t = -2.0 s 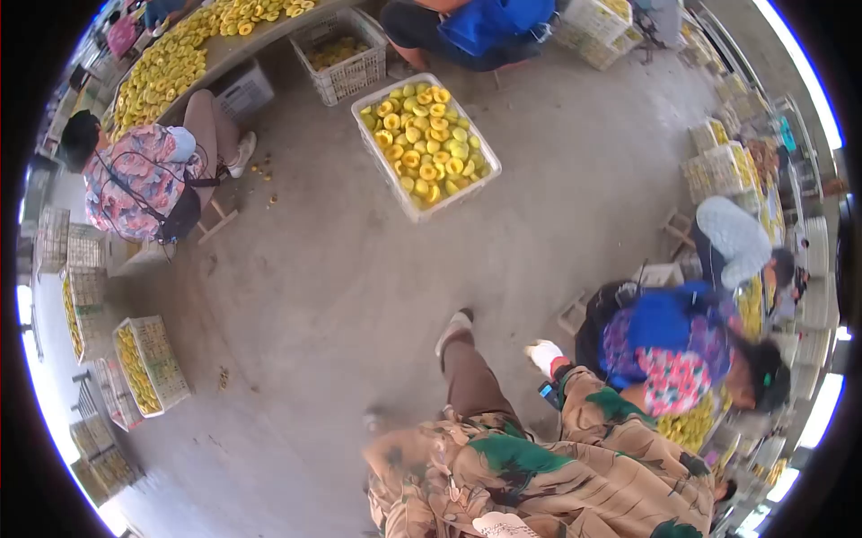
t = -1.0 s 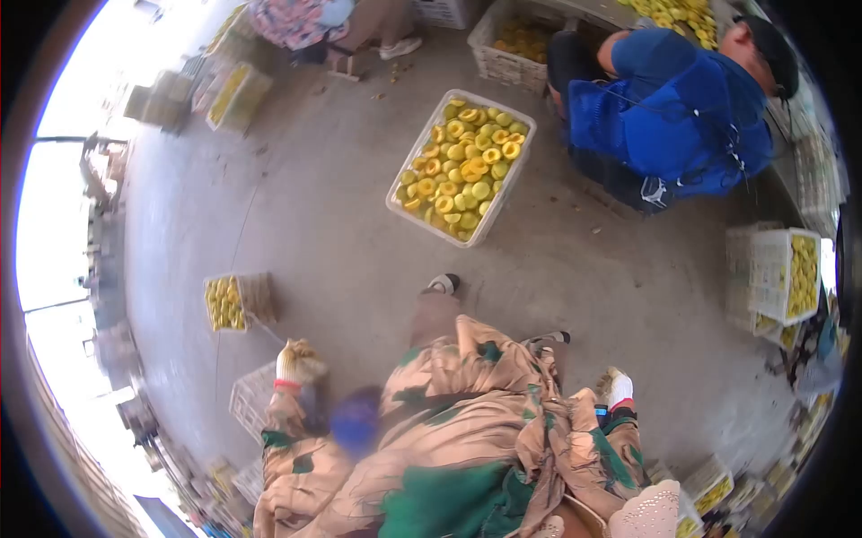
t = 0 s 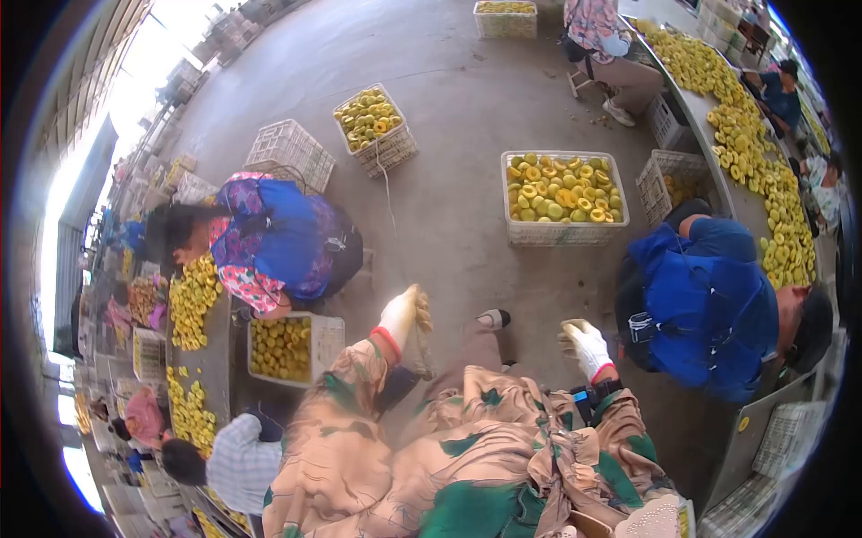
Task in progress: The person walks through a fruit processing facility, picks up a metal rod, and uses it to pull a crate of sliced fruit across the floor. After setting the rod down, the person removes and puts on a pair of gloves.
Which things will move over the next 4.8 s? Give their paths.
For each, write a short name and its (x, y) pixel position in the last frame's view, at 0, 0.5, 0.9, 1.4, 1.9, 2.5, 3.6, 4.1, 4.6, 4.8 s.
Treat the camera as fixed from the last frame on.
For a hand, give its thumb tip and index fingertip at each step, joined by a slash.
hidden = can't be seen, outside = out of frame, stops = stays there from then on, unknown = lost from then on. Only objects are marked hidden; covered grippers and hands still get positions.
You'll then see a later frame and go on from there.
long metal hook rod with loop handle: (391, 215) (447, 408) (490, 516) outside outside outside hidden hidden hidden hidden
white plastic crate of halved peaches: (373, 128) (429, 279) (431, 400) (430, 496) (428, 519) (416, 532) hidden hidden hidden hidden
left hand: (415, 285)/(421, 296) (463, 468)/(471, 475) outside outside outside outside unknown
right hand: (568, 326)/(562, 327) (470, 371)/(469, 376) (471, 406)/(461, 415) (485, 427)/(489, 429) (447, 478)/(445, 476) (464, 497)/(468, 495) outside outside outside outside

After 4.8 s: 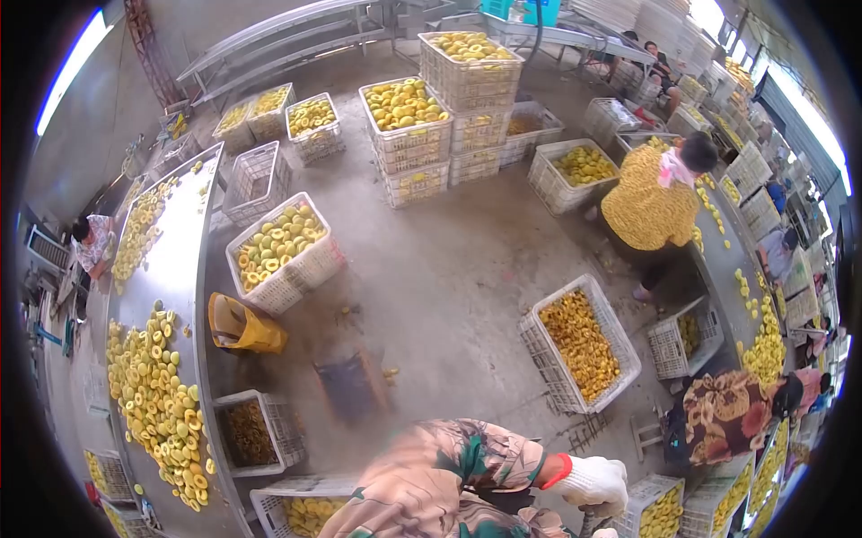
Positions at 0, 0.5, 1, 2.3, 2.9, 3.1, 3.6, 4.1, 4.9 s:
long metal hook rod with loop handle: hidden hidden (469, 180) (410, 13) (300, 197) (312, 207) (355, 241) (361, 260) (397, 292)
white plastic crate of halved peaches: hidden hidden (574, 236) (376, 28) (433, 210) (460, 282) (458, 392) (461, 403) (473, 430)
left hand: (587, 514)/(597, 511) (533, 205)/(540, 216) (465, 73)/(464, 84) outside outside (409, 237)/(401, 237) (374, 279)/(371, 274) (371, 279)/(363, 276) (377, 286)/(375, 285)
right hand: (616, 444)/(616, 443) (575, 305)/(573, 301) (489, 299)/(480, 294) (421, 123)/(427, 119) (260, 191)/(279, 197) (251, 191)/(266, 194) (298, 164)/(311, 164) (289, 181)/(298, 180) (328, 210)/(333, 209)

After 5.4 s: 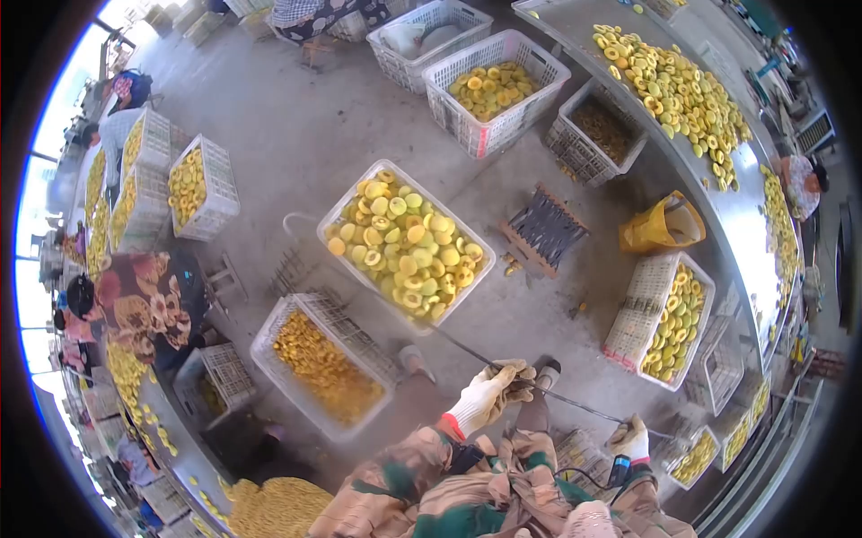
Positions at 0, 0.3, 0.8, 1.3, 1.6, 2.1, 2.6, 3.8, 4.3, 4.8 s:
long metal hook rod with loop handle: (478, 356) (408, 356) (284, 232) (238, 183) (245, 162) (254, 196) (244, 225) (184, 162) (130, 147) (113, 133)
left hand: (509, 368)/(521, 364) (365, 334)/(382, 330) (241, 201)/(254, 203) (218, 152)/(225, 156) (230, 136)/(237, 139) (246, 147)/(255, 153) (232, 183)/(242, 188) (184, 155)/(192, 155) (118, 134)/(124, 132) (108, 105)/(111, 103)
right hand: (635, 415)/(630, 423) (579, 394)/(572, 406) (436, 270)/(423, 279) (328, 230)/(317, 237) (317, 217)/(306, 226) (305, 328)/(297, 324) (316, 328)/(307, 326) (242, 178)/(244, 184) (211, 132)/(208, 135) (182, 95)/(184, 101)

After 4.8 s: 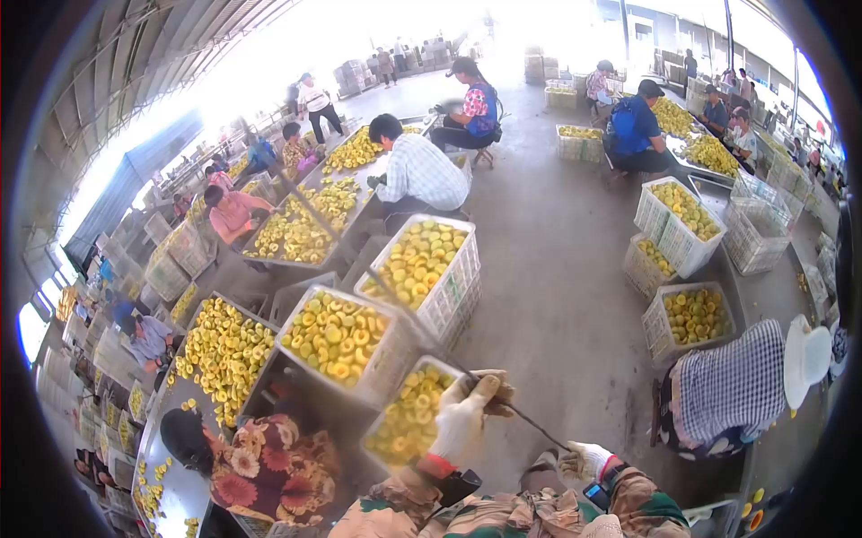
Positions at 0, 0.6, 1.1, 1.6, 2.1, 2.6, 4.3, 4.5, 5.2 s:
long metal hook rod with loop handle: (434, 343) (454, 156) (538, 86) (549, 76) (539, 77) (523, 74) (434, 74) (416, 80) (394, 84)
left hand: (492, 379)/(500, 377) (513, 142)/(516, 142) (548, 78)/(550, 81) (498, 96)/(501, 98) (528, 74)/(530, 77) (498, 75)/(500, 77) (414, 81)/(414, 83) (408, 98)/(409, 99) (379, 89)/(380, 91)
right hand: (571, 444)/(563, 460) (563, 223)/(566, 228) (581, 146)/(579, 149) (568, 97)/(568, 99) (555, 84)/(555, 86) (535, 77)/(536, 79) (435, 73)/(436, 74) (425, 75)/(426, 76) (403, 80)/(403, 81)

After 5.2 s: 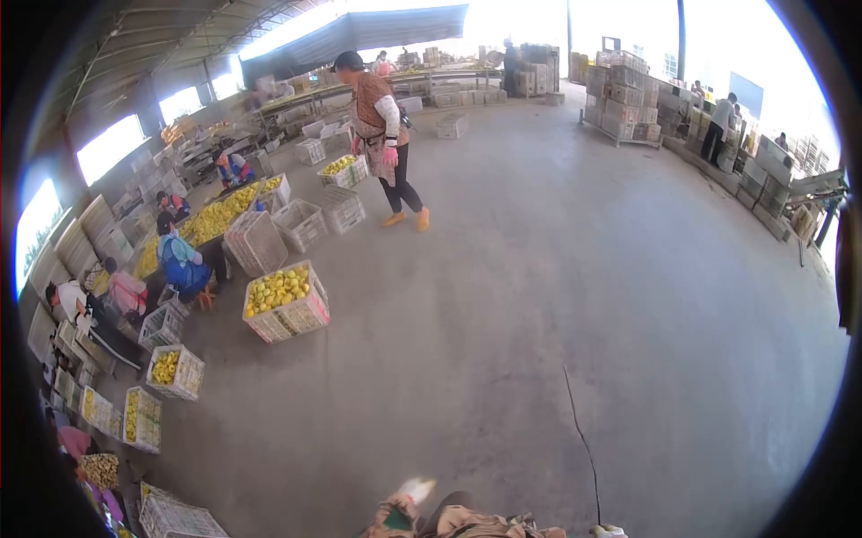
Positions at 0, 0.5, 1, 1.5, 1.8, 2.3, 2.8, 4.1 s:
long metal hook rod with loop handle: (589, 451) (590, 253) (562, 144) (541, 108) (540, 98) (543, 92) (557, 99) (570, 89)
left hand: (428, 484)/(428, 487) (484, 279)/(478, 288) (554, 155)/(555, 161) (558, 113)/(561, 116) (554, 104)/(557, 107) (551, 89)/(552, 91) (537, 106)/(537, 108) (537, 98)/(538, 99)
right hand: (598, 529)/(598, 528) (611, 286)/(611, 290) (580, 155)/(582, 161) (566, 115)/(566, 117) (563, 107)/(562, 109) (565, 98)/(567, 100) (569, 100)/(571, 102) (571, 88)/(571, 89)

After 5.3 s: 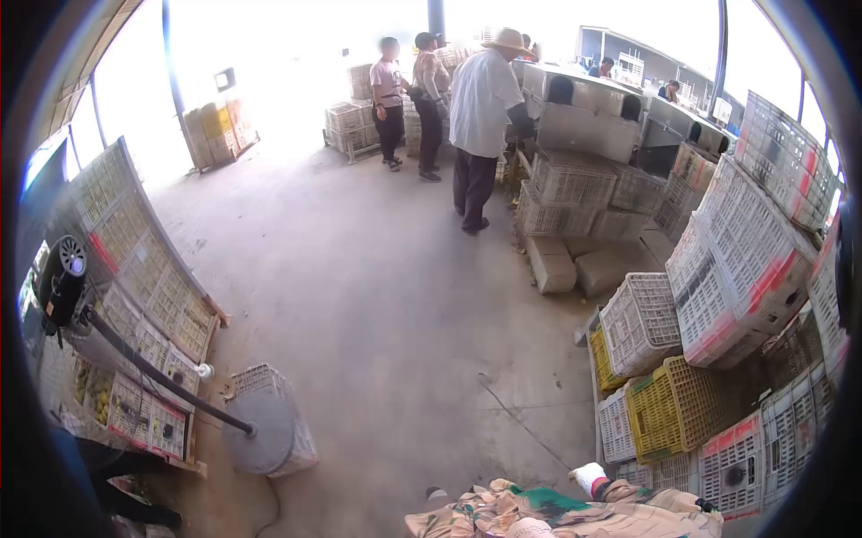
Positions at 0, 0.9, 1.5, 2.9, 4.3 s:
long metal hook rod with loop handle: (532, 433) (494, 314) (446, 247) (365, 179) (362, 119)
left hand: (358, 520)/(370, 525) (348, 381)/(352, 384) (344, 277)/(346, 278) (298, 204)/(300, 210) (298, 176)/(297, 177)
right hand: (565, 477)/(567, 475) (519, 340)/(522, 348) (466, 265)/(470, 273) (378, 180)/(383, 186) (349, 129)/(350, 129)

